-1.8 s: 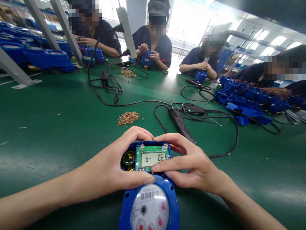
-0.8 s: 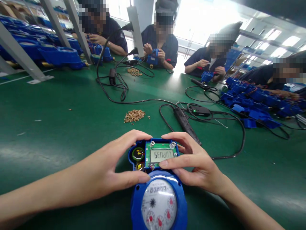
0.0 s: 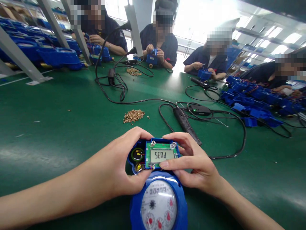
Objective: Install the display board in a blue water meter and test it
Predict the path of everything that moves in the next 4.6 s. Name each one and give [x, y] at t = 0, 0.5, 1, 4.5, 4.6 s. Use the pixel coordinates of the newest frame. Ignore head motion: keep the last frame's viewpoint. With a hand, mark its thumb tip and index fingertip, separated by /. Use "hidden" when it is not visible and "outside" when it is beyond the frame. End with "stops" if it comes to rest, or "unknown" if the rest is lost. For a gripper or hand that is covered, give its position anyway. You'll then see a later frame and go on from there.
blue water meter: [158, 187] [158, 187] [156, 187] [155, 184] [151, 183]
left hand: [153, 167]/[153, 143] [153, 168]/[154, 142] [151, 174]/[157, 142] [162, 172]/[159, 147] [162, 166]/[160, 145]
right hand: [170, 171]/[161, 170] [170, 172]/[160, 171] [170, 173]/[159, 170] [171, 169]/[157, 165] [168, 167]/[153, 165]

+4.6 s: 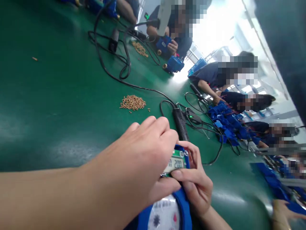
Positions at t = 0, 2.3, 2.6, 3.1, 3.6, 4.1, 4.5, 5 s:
blue water meter: [165, 198] [179, 184] [180, 189] [171, 199] [169, 204] [169, 198] [169, 197] [173, 199]
green LCD display board: [174, 163] [163, 163] [165, 164] [173, 163] [174, 165] [168, 163] [169, 162] [173, 165]
left hand: [177, 178]/[174, 152] [162, 170]/[166, 142] [161, 175]/[169, 144] [162, 172]/[174, 146] [167, 171]/[171, 147] [161, 171]/[170, 147] [162, 169]/[168, 147] [168, 168]/[171, 147]
right hand: [183, 180]/[175, 179] [190, 199]/[191, 158] [187, 188]/[193, 154] [187, 194]/[186, 154] [193, 194]/[190, 171] [183, 180]/[190, 170] [187, 179]/[188, 172] [188, 187]/[177, 180]

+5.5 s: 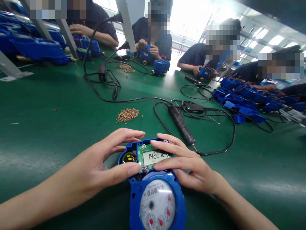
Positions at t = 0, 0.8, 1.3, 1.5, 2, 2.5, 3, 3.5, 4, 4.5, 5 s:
blue water meter: [155, 185] [103, 195] [101, 195] [102, 194] [103, 194] [104, 193] [103, 196] [102, 196] [101, 193] [98, 195] [101, 195]
green LCD display board: [155, 157] [116, 157] [116, 157] [117, 158] [117, 157] [117, 157] [116, 158] [116, 158] [116, 156] [116, 157] [118, 156]
left hand: [144, 164]/[145, 137] [108, 176]/[122, 138] [111, 170]/[121, 141] [111, 171]/[120, 141] [108, 172]/[121, 142] [112, 169]/[129, 142] [109, 175]/[128, 138] [111, 174]/[127, 138] [109, 169]/[119, 131] [111, 169]/[120, 130] [113, 170]/[123, 130]
right hand: [170, 168]/[154, 169] [134, 175]/[111, 171] [132, 175]/[110, 173] [133, 175]/[111, 174] [131, 176]/[111, 174] [131, 176]/[111, 174] [131, 177]/[111, 175] [131, 175]/[110, 173] [128, 175]/[110, 171] [130, 176]/[103, 174] [129, 176]/[104, 174]

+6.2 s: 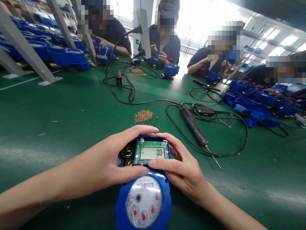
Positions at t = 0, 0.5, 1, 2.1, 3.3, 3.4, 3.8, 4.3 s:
black electric screwdriver: [194, 127] [194, 127] [194, 127] [194, 127] [194, 127] [194, 122] [213, 94] [198, 78]
left hand: [148, 166]/[157, 131] [147, 159]/[153, 131] [149, 162]/[152, 133] [152, 160]/[150, 137] [151, 163]/[151, 136] [150, 162]/[151, 136] [148, 162]/[152, 136] [146, 162]/[153, 136]
right hand: [160, 171]/[148, 165] [161, 167]/[147, 163] [159, 169]/[158, 143] [164, 177]/[160, 149] [183, 131]/[189, 118] [187, 124]/[193, 116] [200, 85]/[202, 87] [187, 75]/[195, 75]

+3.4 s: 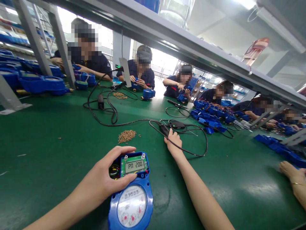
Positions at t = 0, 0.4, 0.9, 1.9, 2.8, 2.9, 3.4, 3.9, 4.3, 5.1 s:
black electric screwdriver: [168, 135] [171, 117] [160, 109] [183, 104] [165, 109] [161, 111] [166, 102] [182, 103] [181, 102] [184, 107]
small brass screw: hidden hidden hidden hidden hidden hidden [132, 132] [127, 141] [126, 142] [125, 143]
left hand: [136, 170]/[136, 151] [134, 172]/[136, 151] [133, 172]/[137, 150] [135, 173]/[138, 150] [134, 172]/[137, 155] [133, 173]/[137, 155] [134, 173]/[135, 148] [134, 174]/[140, 147] stops
right hand: [165, 138]/[168, 130] [166, 111]/[169, 111] [157, 105]/[162, 104] [180, 95]/[187, 91] [162, 104]/[169, 103] [159, 106]/[165, 105] [165, 97]/[172, 96] [179, 93]/[190, 88] [177, 90]/[187, 86] [177, 89]/[193, 87]

